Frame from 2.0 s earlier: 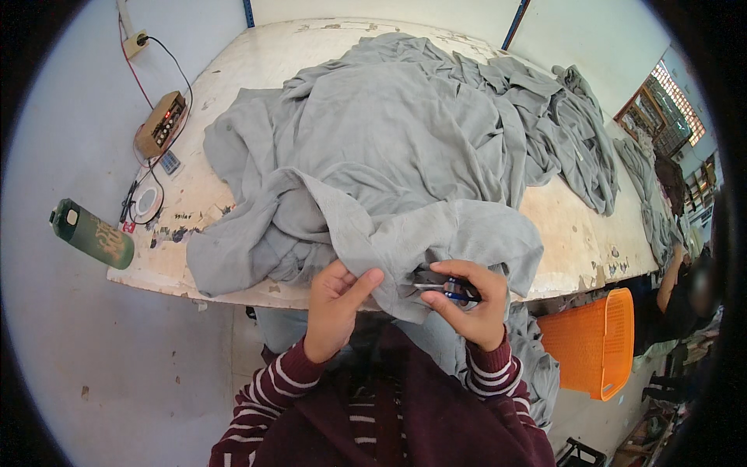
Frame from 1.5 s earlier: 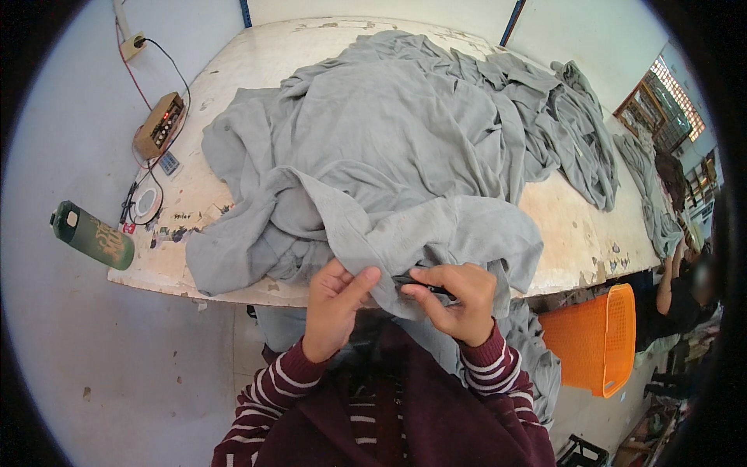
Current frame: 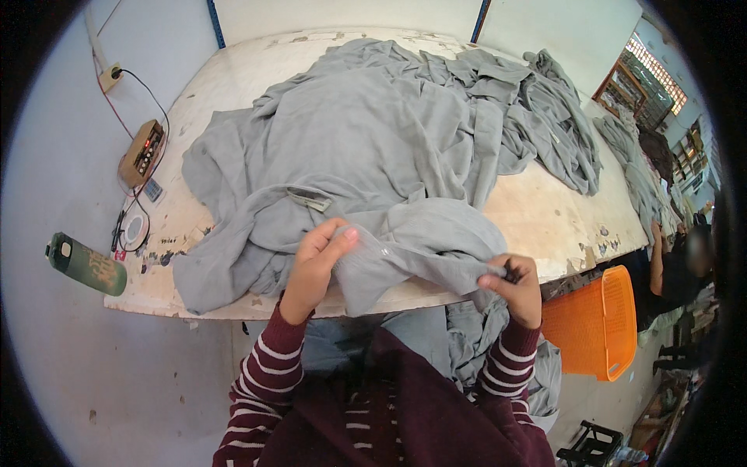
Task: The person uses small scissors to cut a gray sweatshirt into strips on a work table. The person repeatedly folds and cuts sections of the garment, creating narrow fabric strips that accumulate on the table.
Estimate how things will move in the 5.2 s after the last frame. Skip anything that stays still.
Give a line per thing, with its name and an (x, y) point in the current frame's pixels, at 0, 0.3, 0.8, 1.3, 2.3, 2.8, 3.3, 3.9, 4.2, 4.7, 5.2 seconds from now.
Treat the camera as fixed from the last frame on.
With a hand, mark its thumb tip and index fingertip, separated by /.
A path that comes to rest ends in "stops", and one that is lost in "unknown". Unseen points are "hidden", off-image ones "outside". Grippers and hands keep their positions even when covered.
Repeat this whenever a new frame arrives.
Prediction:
small blue and black thread snips: (507, 274) (497, 246) (461, 241) (450, 280) (479, 243) (460, 196) (580, 199) (413, 202) (430, 174) (420, 221) (428, 215)
gray long-sleeved garment: (356, 239) (356, 236) (354, 233) (357, 237) (409, 167) (360, 123) (336, 128) (299, 198) (298, 187) (292, 189) (290, 190)
left hand: (357, 234)/(359, 237) (392, 270)/(384, 227) (422, 272)/(417, 264) (414, 273)/(407, 269) (452, 58)/(427, 14) unknown
right hand: (473, 279)/(478, 264) (468, 257)/(462, 244) (436, 246)/(445, 212) (432, 281)/(441, 266) (478, 225)/(492, 205) (448, 190)/(475, 155) (569, 179)/(573, 156) (396, 207)/(398, 208) (400, 188)/(399, 186) (402, 225)/(412, 210) (403, 209)/(414, 199)

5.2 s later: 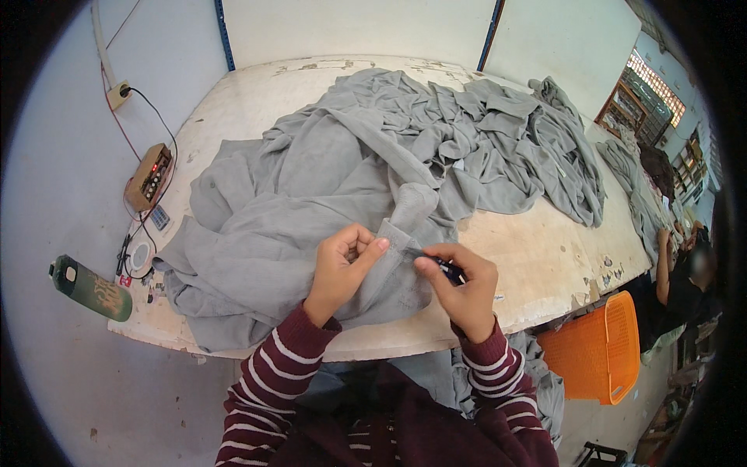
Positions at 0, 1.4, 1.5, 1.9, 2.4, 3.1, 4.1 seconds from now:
small blue and black thread snips: (441, 266) (456, 288) (446, 285) (444, 279) (431, 228) (419, 240) (432, 281)
gray long-sleeved garment: (303, 237) (312, 229) (315, 228) (313, 229) (307, 235) (294, 229) (280, 246)
left hand: (384, 242)/(372, 255) (373, 287)/(383, 288) (374, 286)/(383, 287) (375, 289)/(383, 287) (155, 218)/(146, 220) (370, 259)/(372, 258) (358, 295)/(323, 278)
right hand: (417, 260)/(427, 250) (431, 297)/(434, 270) (429, 292)/(434, 265) (429, 284)/(435, 264) (403, 244)/(407, 223) (375, 263)/(381, 256) (390, 288)/(399, 245)

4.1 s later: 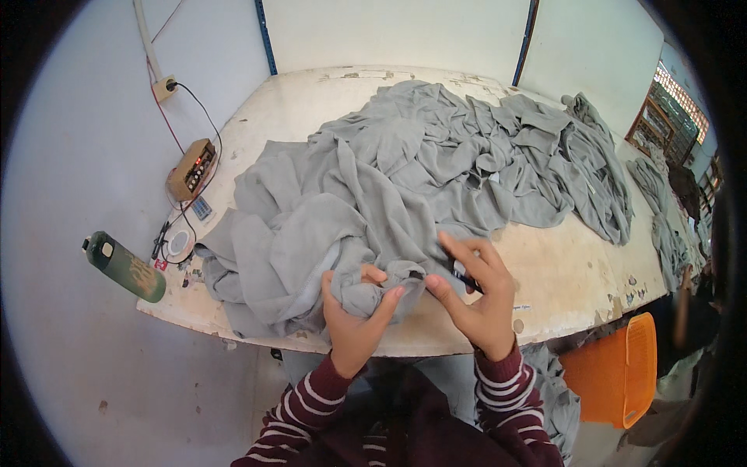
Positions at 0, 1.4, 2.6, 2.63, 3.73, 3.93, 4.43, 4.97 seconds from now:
small blue and black thread snips: (467, 280) (425, 276) (421, 283) (420, 284) (434, 299) (441, 301) (531, 248) (479, 273)
gray long-sleeved garment: (327, 239) (324, 246) (322, 251) (323, 251) (322, 251) (322, 253) (336, 259) (329, 247)
left hand: (397, 291)/(365, 273) (361, 272)/(388, 299) (366, 280)/(385, 310) (366, 280)/(385, 309) (379, 294)/(394, 297) (375, 294)/(393, 298) (351, 272)/(374, 281) (369, 289)/(368, 281)
right hand: (428, 285)/(438, 245) (403, 291)/(405, 265) (407, 296)/(408, 279) (404, 297)/(405, 279) (416, 314)/(418, 291) (423, 316)/(424, 293) (486, 246)/(479, 240) (441, 265)/(451, 238)

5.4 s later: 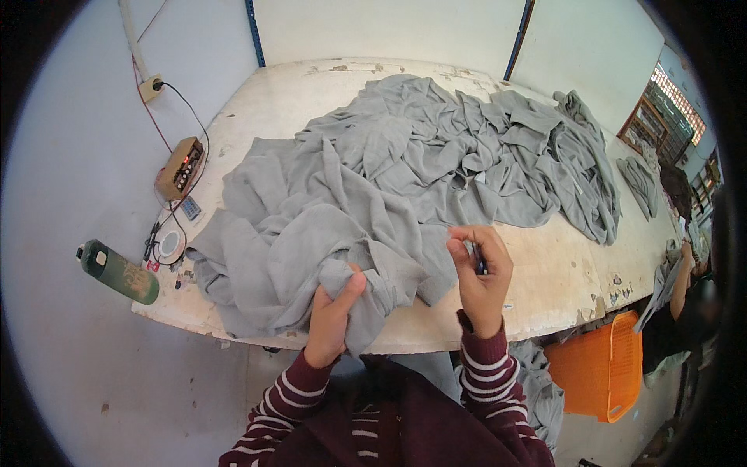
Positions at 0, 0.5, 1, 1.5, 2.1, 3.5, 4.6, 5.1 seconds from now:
small blue and black thread snips: (479, 259) (420, 311) (421, 316) (429, 306) (438, 301) (667, 202) (444, 240) (444, 286)
gray long-sleeved garment: (321, 243) (318, 249) (319, 251) (318, 251) (317, 252) (393, 197) (398, 241) (397, 243)
left hand: (359, 275)/(360, 272) (360, 287)/(361, 287) (367, 295)/(367, 293) (360, 293)/(362, 289) (363, 295)/(364, 292) (191, 152)/(214, 96) (366, 294)/(354, 273) (377, 288)/(355, 278)
right hand: (441, 254)/(450, 236) (397, 313)/(408, 297) (397, 320)/(410, 306) (407, 309)/(422, 293) (410, 303)/(419, 287) (654, 172)/(644, 170) (423, 252)/(421, 246) (409, 280)/(404, 260)

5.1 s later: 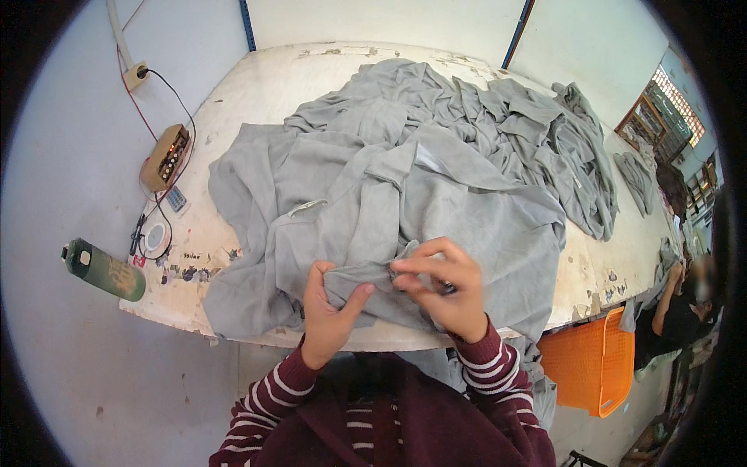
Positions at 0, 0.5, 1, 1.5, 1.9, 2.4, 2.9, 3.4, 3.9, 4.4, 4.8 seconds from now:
small blue and black thread snips: (441, 284) (436, 249) (419, 276) (438, 277) (463, 268) (441, 301) (435, 281) (453, 232) (630, 190) (434, 265) (431, 300)
gray long-sleeved garment: (391, 236) (388, 237) (391, 238) (389, 238) (390, 238) (391, 241) (387, 241) (362, 262) (400, 245) (403, 240) (395, 242)
left hand: (370, 285)/(346, 273) (365, 289)/(341, 272) (370, 286)/(343, 276) (374, 293)/(359, 284) (366, 303)/(367, 303) (374, 315)/(374, 318) (380, 315)/(388, 302) (473, 440)/(496, 420) (273, 296)/(270, 259) (339, 246)/(325, 216) (335, 249)/(318, 223)
right hand: (404, 276)/(399, 256) (398, 262)/(395, 239) (399, 284)/(408, 262) (404, 281)/(408, 261) (429, 270)/(434, 253) (416, 304)/(426, 288) (415, 284)/(419, 276) (419, 249)/(424, 227) (592, 178)/(577, 165) (421, 274)/(411, 260) (430, 306)/(420, 292)

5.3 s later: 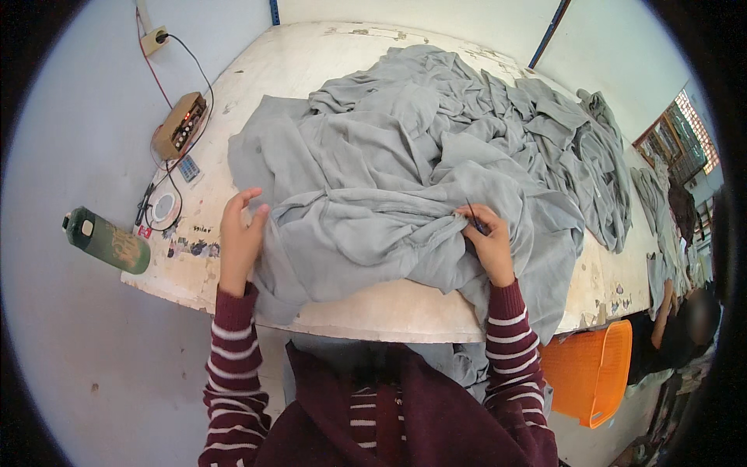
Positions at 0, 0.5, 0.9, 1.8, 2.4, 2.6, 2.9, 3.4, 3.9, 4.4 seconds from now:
small blue and black thread snips: (477, 221) (442, 263) (449, 279) (433, 274) (480, 276) (474, 285) (473, 283) (475, 283) (458, 286) (454, 294)
left hand: (270, 209)/(263, 190) (378, 263)/(378, 247) (360, 248)/(371, 238) (367, 258)/(377, 249) (373, 275)/(374, 276) (377, 277)/(381, 280) (398, 277)/(397, 272) (406, 277)/(396, 274) (406, 285)/(400, 282) (289, 264)/(295, 236)
right hand: (464, 229)/(459, 214) (437, 269)/(422, 233) (438, 275)/(419, 245) (416, 276)/(427, 260) (456, 271)/(461, 267) (451, 274)/(456, 274) (448, 283)/(442, 253) (442, 280)/(452, 256) (437, 286)/(446, 273) (444, 297)/(458, 258)

